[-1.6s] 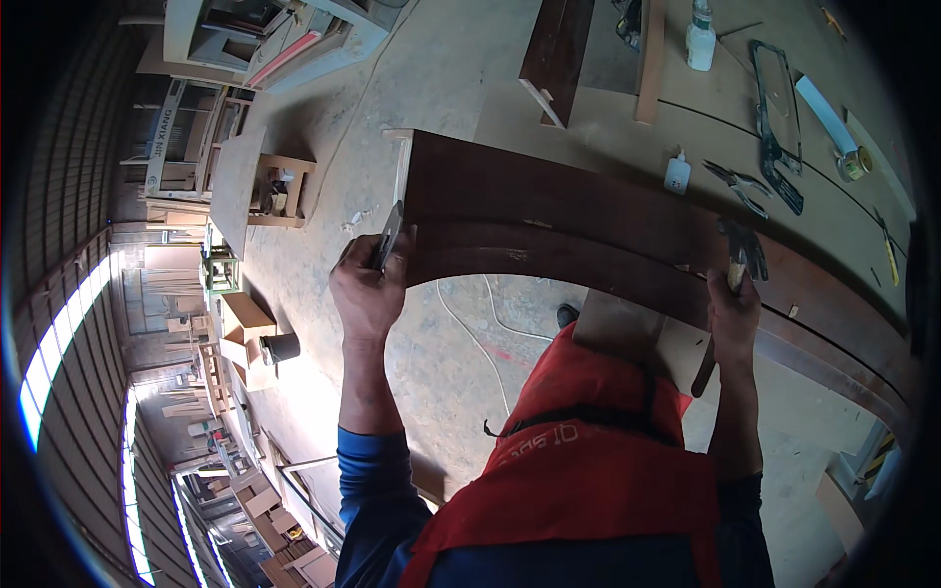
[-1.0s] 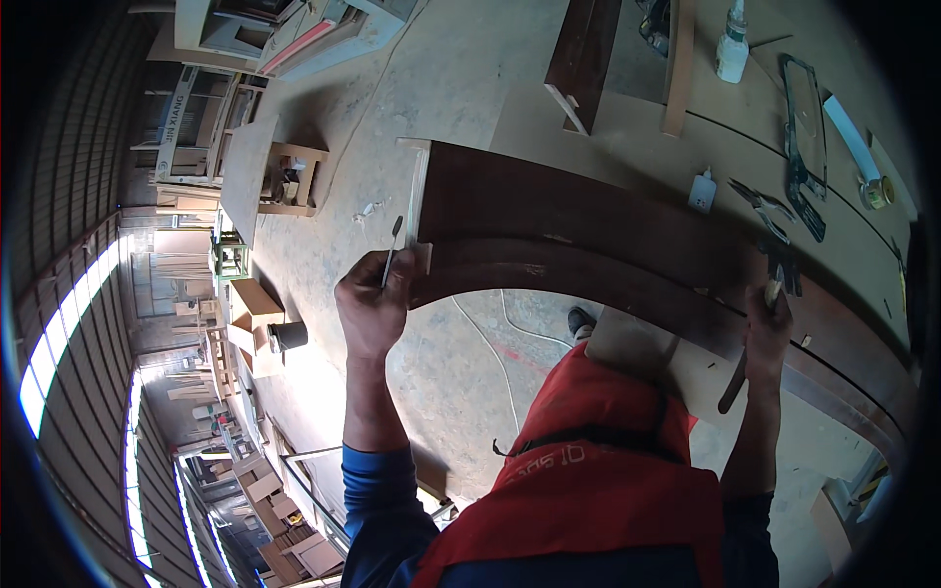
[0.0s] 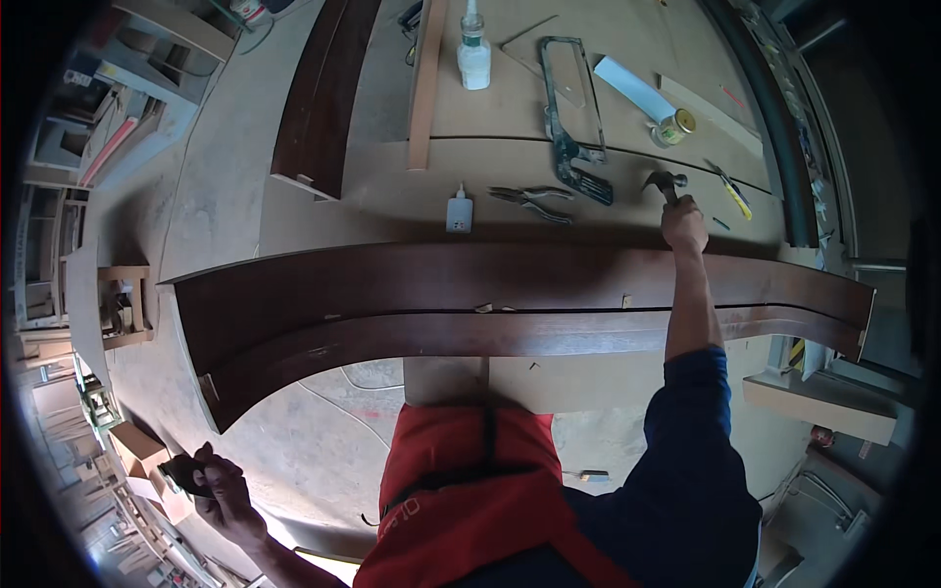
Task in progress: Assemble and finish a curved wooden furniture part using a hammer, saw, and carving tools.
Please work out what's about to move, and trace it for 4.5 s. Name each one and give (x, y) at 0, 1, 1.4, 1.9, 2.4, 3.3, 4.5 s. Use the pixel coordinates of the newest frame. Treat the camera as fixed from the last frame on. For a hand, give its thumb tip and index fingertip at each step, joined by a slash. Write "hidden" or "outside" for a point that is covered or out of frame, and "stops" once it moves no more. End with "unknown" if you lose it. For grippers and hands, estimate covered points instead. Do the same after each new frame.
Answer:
claw hammer with wooden handle: (672, 196) (684, 216) (684, 216) hidden hidden hidden hidden
slotted steel plane blade: (185, 473) (630, 198) hidden hidden hidden hidden hidden
teal metal hacksaw: (573, 125) (573, 125) (573, 125) (579, 106) (583, 364) (286, 448) (285, 445)
left hand: (208, 468)/(206, 448) (269, 328)/(226, 293) (199, 398)/(195, 373) (178, 370)/(186, 361) (189, 356)/(197, 336) (185, 347)/(199, 328) unknown
right hand: (669, 206)/(678, 207) (629, 223)/(636, 226) (591, 199)/(587, 177) (600, 132)/(604, 99) (564, 414)/(604, 393) (339, 535)/(331, 523) (325, 530)/(321, 522)

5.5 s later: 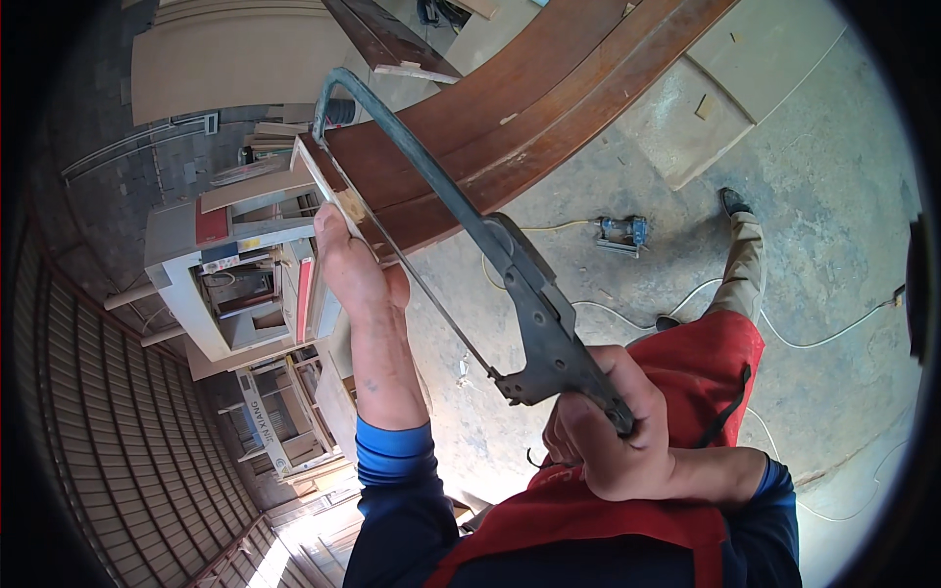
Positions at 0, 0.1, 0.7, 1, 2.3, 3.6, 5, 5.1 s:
teal metal hacksaw: (470, 253) (479, 263) (479, 265) (486, 273) (479, 251) (490, 267) (488, 263) (486, 254)
right hand: (575, 395)/(563, 376) (585, 410)/(576, 395) (581, 409)/(570, 395) (582, 411)/(571, 397) (581, 391)/(571, 389) (567, 382)/(559, 374) (575, 388)/(564, 384) (581, 398)/(572, 393)

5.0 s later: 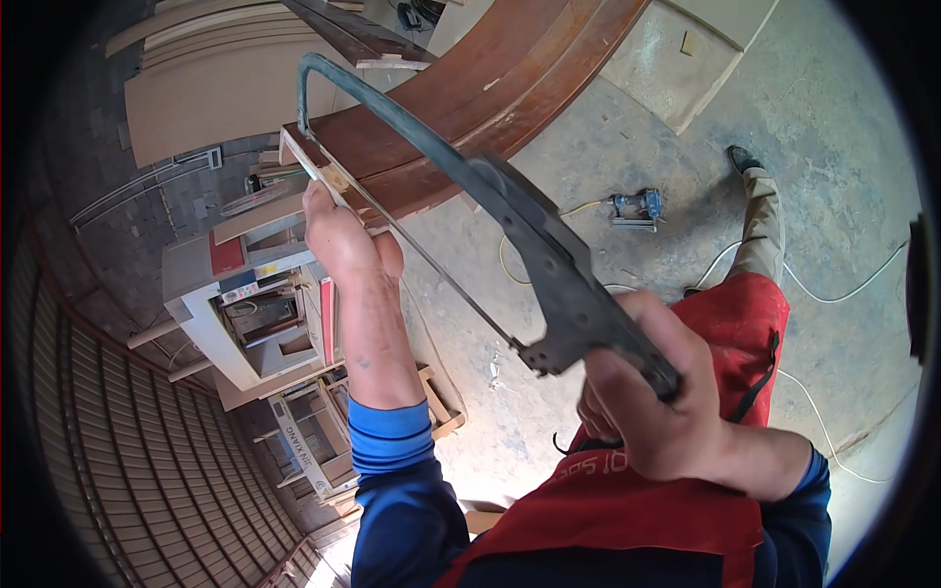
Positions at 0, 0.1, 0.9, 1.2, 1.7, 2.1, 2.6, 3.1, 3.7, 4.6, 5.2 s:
teal metal hacksaw: (482, 218) (479, 208) (506, 241) (463, 102) hidden hidden hidden outside outside stops
left hand: (324, 183)/(336, 156) (327, 184)/(338, 158) (320, 187)/(333, 158) (327, 190)/(341, 165) (324, 242)/(352, 213) (337, 241)/(371, 217) (383, 315)/(407, 316) (386, 363)/(375, 373) (389, 364)/(393, 358) (383, 250)/(395, 257) outside
right hand: (598, 341)/(585, 338) (607, 352)/(595, 348) (610, 372)/(607, 363) (664, 299)/(652, 305) unknown

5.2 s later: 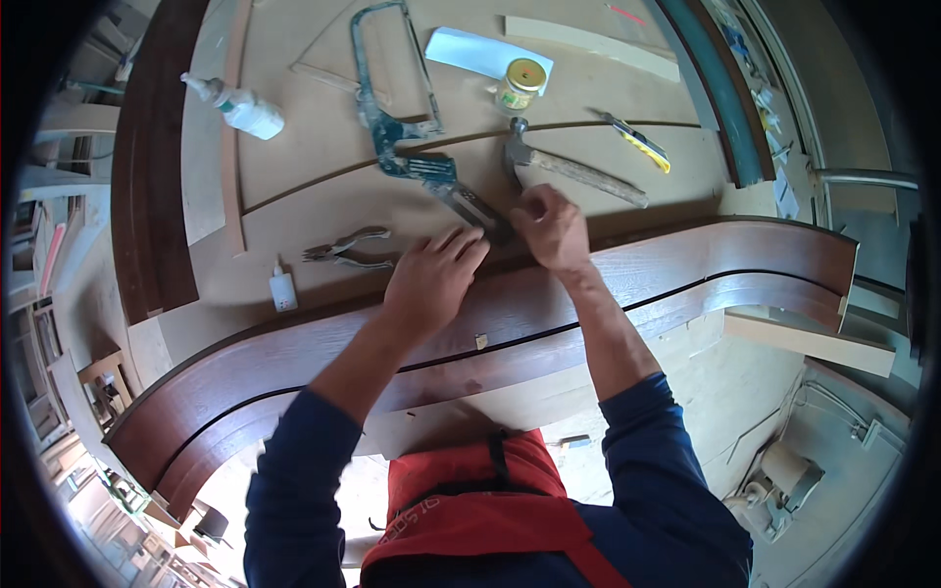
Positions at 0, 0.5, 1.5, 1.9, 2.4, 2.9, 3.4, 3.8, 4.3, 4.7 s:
claw hammer with wooden handle: (572, 169) (563, 174) (537, 159) (575, 166) (578, 192) (368, 445) (311, 480) (219, 500) (127, 537) (132, 559)
slotted steel plane blade: (473, 210) (464, 192) (559, 177) (484, 130) (186, 461) (146, 534) (142, 522) stops
left hand: (467, 273)/(477, 248) (504, 240)/(520, 226) (541, 203)/(540, 181) (508, 169)/(497, 161) (216, 447)/(200, 420) (149, 515)/(149, 508) (147, 507)/(146, 499) stops
right hand: (518, 217)/(532, 197) (582, 195)/(593, 170) (578, 190)/(579, 162) (586, 178)/(593, 159) (590, 224)/(588, 212) (377, 436)/(382, 433) (328, 470)/(336, 469) (256, 494)/(251, 489) (138, 499)/(133, 491) (117, 499)/(113, 492)

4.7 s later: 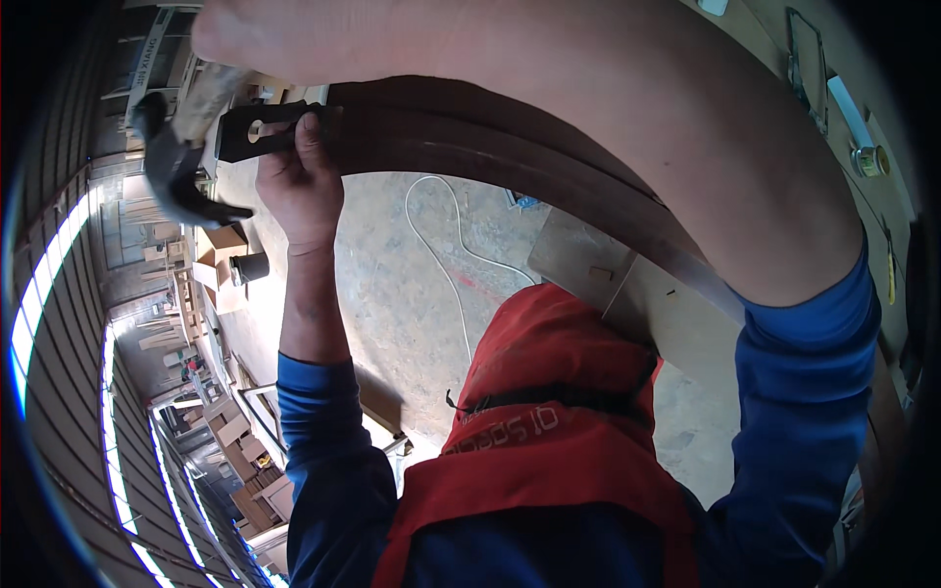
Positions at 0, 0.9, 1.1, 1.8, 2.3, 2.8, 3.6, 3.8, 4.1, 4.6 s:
claw hammer with wooden handle: (198, 115) (191, 102) (172, 107) (219, 111) (154, 47) (205, 72) (215, 116) (159, 118) (209, 108) (177, 73)
slotted steel plane blade: (278, 131) (274, 110) (273, 111) (283, 110) (247, 151) (262, 138) (283, 125) (276, 122) (282, 108) (249, 136)
left hand: (309, 121)/(309, 109) (309, 107)/(308, 97) (310, 107)/(309, 98) (319, 107)/(319, 100) (267, 136)/(280, 130) (297, 126)/(306, 123) (312, 115)/(315, 104) (311, 114)/(316, 103) (309, 107)/(313, 100) (276, 124)/(291, 121)
right hand: (332, 14)/(341, 2) (323, 26)/(334, 3) (309, 27)/(321, 4) (308, 32)/(317, 15) outside (300, 22)/(302, 10) (290, 47)/(289, 13) (312, 42)/(311, 3) (322, 47)/(323, 5) (300, 10)/outside

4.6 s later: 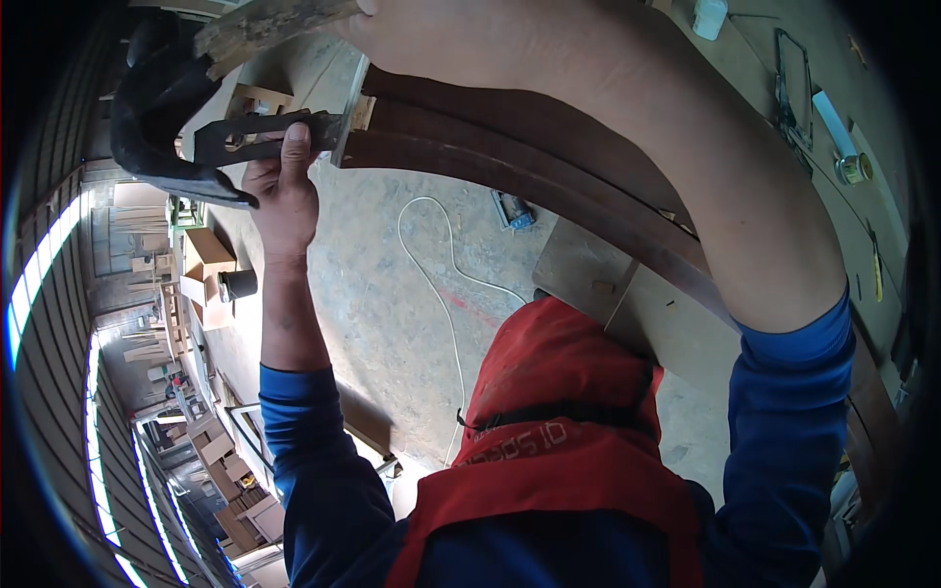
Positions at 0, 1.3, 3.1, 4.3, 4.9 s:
claw hammer with wooden handle: (228, 44) (203, 146) (232, 54) (211, 60) (203, 30)
slotted steel plane blade: (268, 137) (255, 169) (291, 120) (294, 101) (327, 155)
left hand: (297, 126)/(311, 126) (325, 145)/(330, 150) (321, 113)/(331, 114) (330, 100)/(336, 105) (348, 145)/(348, 136)
right hand: (363, 4)/outside (285, 43)/(320, 11) (340, 13)/outside (270, 7)/outside outside

